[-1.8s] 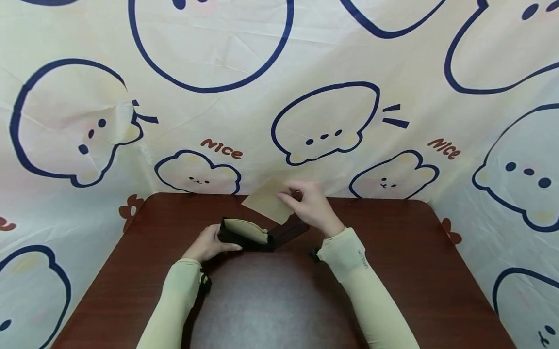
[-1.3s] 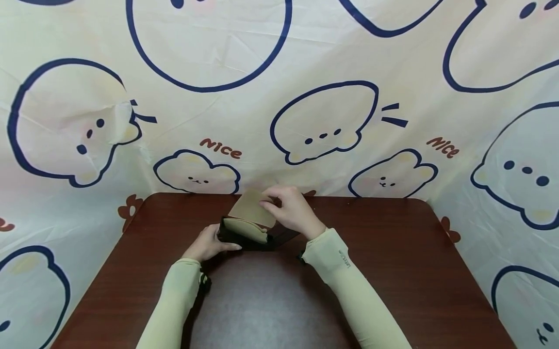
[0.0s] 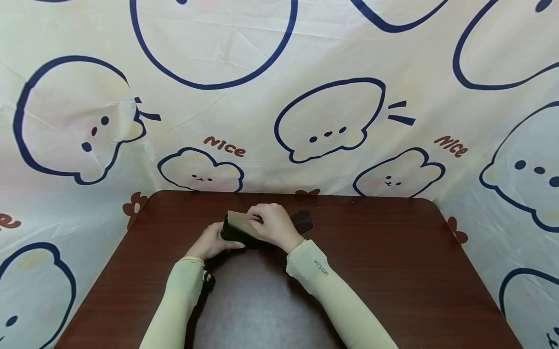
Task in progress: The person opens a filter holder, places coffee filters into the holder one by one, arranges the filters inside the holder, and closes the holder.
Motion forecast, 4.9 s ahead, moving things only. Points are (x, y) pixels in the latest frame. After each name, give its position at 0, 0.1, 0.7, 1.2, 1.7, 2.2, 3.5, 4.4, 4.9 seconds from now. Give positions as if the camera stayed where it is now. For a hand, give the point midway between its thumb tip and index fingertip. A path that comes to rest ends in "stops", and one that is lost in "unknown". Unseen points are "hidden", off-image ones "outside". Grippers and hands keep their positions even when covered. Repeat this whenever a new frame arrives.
right hand: (240, 221) (240, 222) (238, 221) (239, 228) (238, 229) (239, 227) (292, 216) (287, 218) (273, 215)

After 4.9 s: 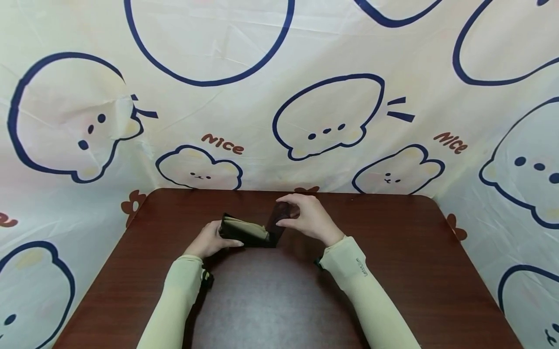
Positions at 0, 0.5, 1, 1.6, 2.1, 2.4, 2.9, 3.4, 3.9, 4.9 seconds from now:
black filter holder with hinged lid: (248, 235) (247, 234) (247, 235) (242, 233) (240, 228) stops
right hand: (271, 213) (258, 213) (247, 212) (232, 216) (226, 217) (224, 218) stops

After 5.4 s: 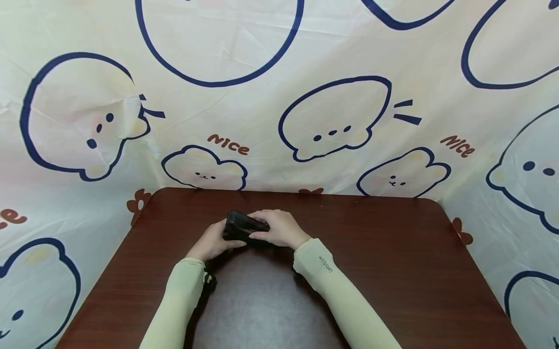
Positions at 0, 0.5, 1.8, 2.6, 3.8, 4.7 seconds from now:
black filter holder with hinged lid: (245, 228) (250, 226) (299, 225) (305, 227) stops
left hand: (238, 233) (233, 230) (287, 233) (294, 231) stops
right hand: (242, 227) (248, 228) (289, 219) (295, 225) stops

